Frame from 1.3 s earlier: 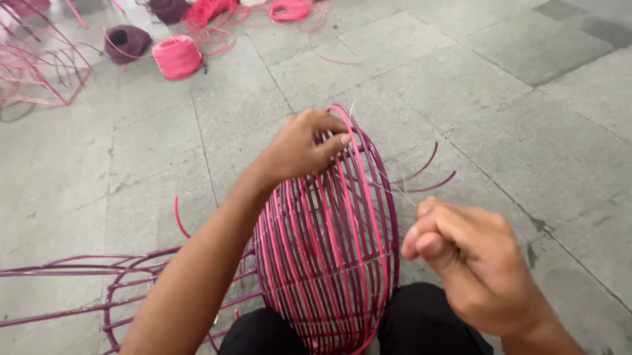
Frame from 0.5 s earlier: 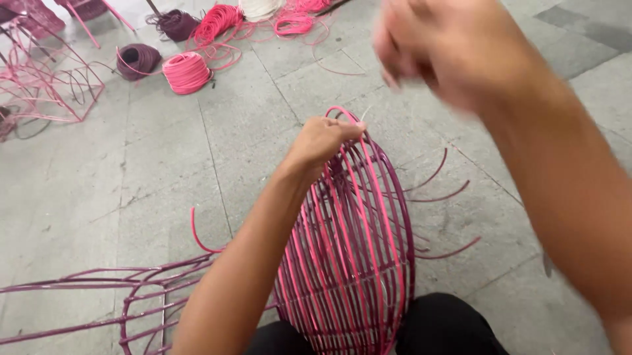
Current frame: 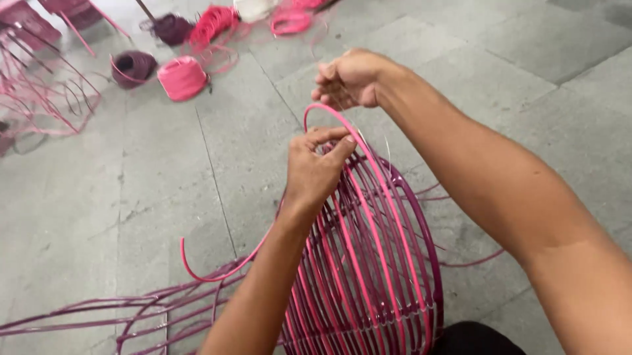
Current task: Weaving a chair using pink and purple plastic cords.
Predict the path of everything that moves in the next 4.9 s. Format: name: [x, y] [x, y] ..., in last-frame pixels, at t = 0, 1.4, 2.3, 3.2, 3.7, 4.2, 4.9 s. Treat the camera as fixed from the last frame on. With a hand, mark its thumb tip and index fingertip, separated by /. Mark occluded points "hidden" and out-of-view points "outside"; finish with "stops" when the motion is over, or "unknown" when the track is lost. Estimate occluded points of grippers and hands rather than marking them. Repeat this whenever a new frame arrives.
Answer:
purple chair frame woven with pink and purple cords: [351, 271] [348, 316] [336, 288] [331, 303] [333, 303] [326, 295] [326, 295]
thin white binding string: [385, 146] hidden [376, 234] hidden hidden [429, 247] [558, 179]
left hand: [351, 141]/[352, 132] [405, 292]/[406, 284] [406, 309]/[406, 300] [424, 261]/[404, 258] [411, 254]/[397, 253] [440, 259]/[436, 256] [410, 203]/[397, 196]
right hand: [319, 68]/[319, 81] [584, 219]/[573, 219] [405, 221]/[390, 216] [431, 263]/[411, 255] [430, 268]/[410, 260] [451, 277]/[432, 241] [599, 120]/[589, 131]

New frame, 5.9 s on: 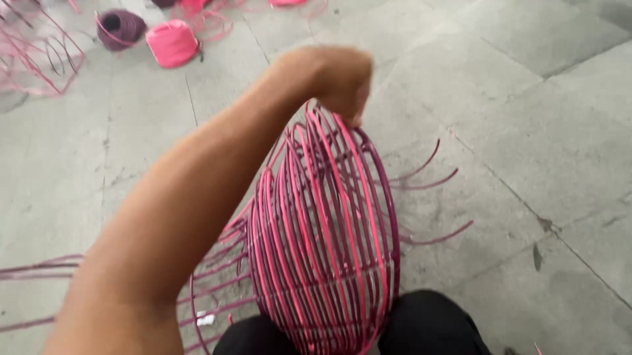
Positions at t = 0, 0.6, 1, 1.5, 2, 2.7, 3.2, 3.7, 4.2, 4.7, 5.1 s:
thin white binding string: [425, 180] [423, 175] [421, 169] [421, 222] [423, 225] [432, 203] [435, 213] [425, 215] [423, 218] [427, 218] [435, 219]
left hand: [355, 122]/[353, 115] [362, 117]/[357, 110] [361, 143]/[360, 139] [377, 147]/[383, 138] [357, 150]/[362, 143] [366, 145]/[368, 139] [364, 150]/[362, 146] [373, 148]/[373, 140] [375, 146]/[375, 141] [371, 143]/[373, 142] [378, 151]/[375, 147]
right hand: [495, 76]/[480, 81] [371, 178]/[369, 170] [523, 185]/[515, 221] [503, 168]/[504, 183] [504, 170]/[504, 189] [498, 163]/[503, 176] [502, 163]/[497, 176] [509, 173]/[501, 187] [509, 176]/[501, 189] [510, 177]/[500, 192] [515, 178]/[506, 193]

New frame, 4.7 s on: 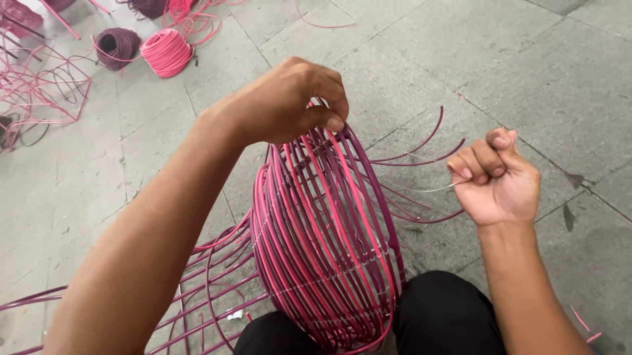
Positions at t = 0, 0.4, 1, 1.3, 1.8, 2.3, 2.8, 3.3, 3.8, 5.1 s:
thin white binding string: [425, 190] [434, 191] [437, 190] [439, 190] [442, 199] [424, 221] [378, 193] [379, 160] [380, 115] [311, 184]
left hand: [336, 124]/[338, 122] [345, 131]/[340, 128] [313, 148]/[325, 138] [310, 144]/[324, 138] [314, 149]/[323, 138] [334, 146]/[339, 136] [328, 127]/[326, 111] [334, 125]/[330, 103] [327, 121]/[328, 107] [298, 159]/[294, 172]
right hand: [515, 128]/[503, 149] [522, 128]/[511, 149] [523, 133]/[518, 157] [525, 134]/[521, 156] [523, 140]/[521, 157] [495, 160]/[485, 175] [386, 195]/[377, 188] [368, 183]/[362, 175] [352, 148]/[355, 135] [305, 126]/[312, 111]

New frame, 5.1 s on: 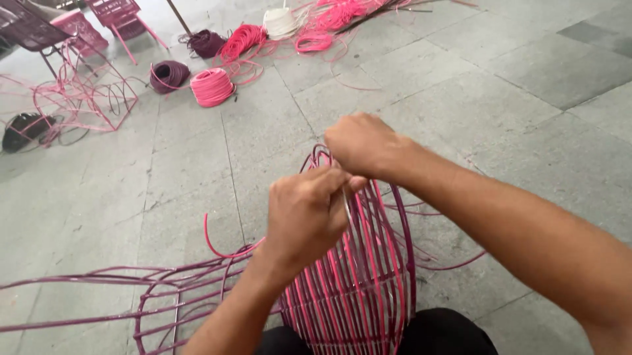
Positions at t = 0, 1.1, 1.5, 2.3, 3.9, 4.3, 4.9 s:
purple chair frame woven with pink and purple cords: [334, 271] [331, 270] [329, 272] [334, 272] [326, 259] [326, 259] [350, 240]
thin white binding string: [347, 205] [390, 151] [394, 193] hidden [464, 232] [415, 187] [429, 186]
left hand: [354, 177]/[348, 187] [351, 160]/[350, 163] [356, 156]/[354, 143] [387, 230]/[393, 231] outside unknown
right hand: [342, 161]/[349, 150] [371, 181]/[367, 184] [396, 212]/[389, 207] [408, 248]/[393, 238] unknown

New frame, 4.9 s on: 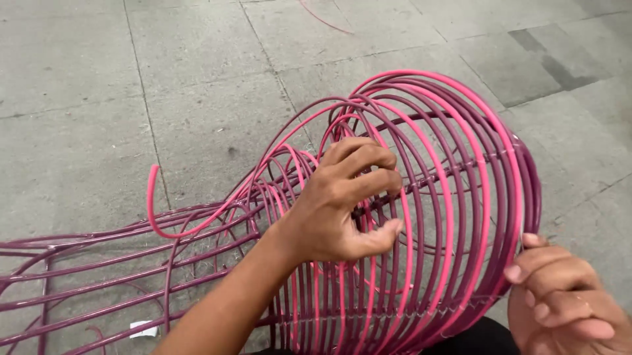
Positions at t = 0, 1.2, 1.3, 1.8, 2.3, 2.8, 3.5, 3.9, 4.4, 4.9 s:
purple chair frame woven with pink and purple cords: [360, 247] [361, 240] [362, 240] [348, 242] [353, 244] [344, 258] [359, 240] [356, 256] [352, 247] [334, 258]
thin white binding string: [522, 217] [514, 219] [513, 218] [502, 219] [516, 230] [515, 238] [510, 226] [530, 243] [510, 229] [518, 250]
left hand: [393, 227]/[394, 193] [397, 222]/[398, 197] [395, 223]/[398, 198] [404, 221]/[401, 191] [406, 228]/[407, 200] [429, 226]/[423, 197] [420, 223]/[424, 199] [431, 220]/[432, 190] [405, 155]/[401, 157] [417, 144]/[394, 157]
right hand: [589, 332]/[537, 306] [590, 343]/[526, 330] [586, 339]/[523, 327] [548, 336]/[496, 321] [575, 353]/[517, 342] outside/[506, 338] [579, 346]/[516, 335] outside/[530, 351] outside/[528, 347] outside/[518, 341]

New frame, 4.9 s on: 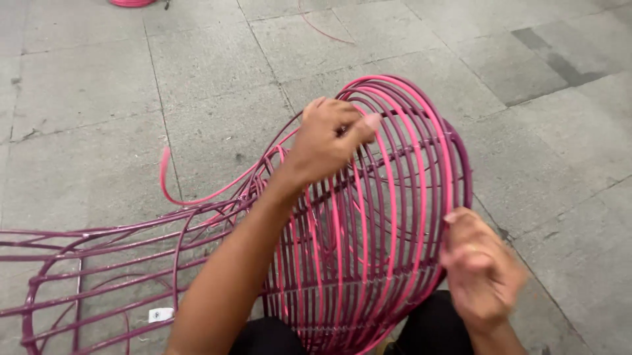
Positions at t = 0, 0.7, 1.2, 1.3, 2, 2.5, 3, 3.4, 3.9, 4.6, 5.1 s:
purple chair frame woven with pink and purple cords: [326, 227] [336, 228] [340, 222] [341, 225] [338, 226] [342, 227] [345, 232] [351, 230] [347, 214] [363, 216] [375, 210]
thin white binding string: [450, 195] [432, 316] [436, 314] [438, 321] [446, 328] [450, 329] [463, 354] [465, 319] [431, 196] [437, 199] [432, 208]
left hand: [379, 124]/[367, 138] [378, 111]/[361, 138] [370, 108]/[361, 133] [370, 109]/[361, 135] [393, 98]/[379, 135] [380, 95]/[384, 128] [386, 92]/[369, 99] [416, 135]/[411, 131] [410, 138]/[401, 142] [422, 146]/[423, 142] [438, 156]/[431, 158]
right hand: [484, 260]/[456, 266] [393, 206]/[387, 173] [393, 206]/[386, 171] [393, 207]/[386, 173] [410, 199]/[407, 165] [406, 199]/[402, 165] [427, 191]/[423, 154] [425, 197]/[417, 164] [417, 209]/[407, 171] [427, 213]/[422, 179] [424, 225]/[424, 187]

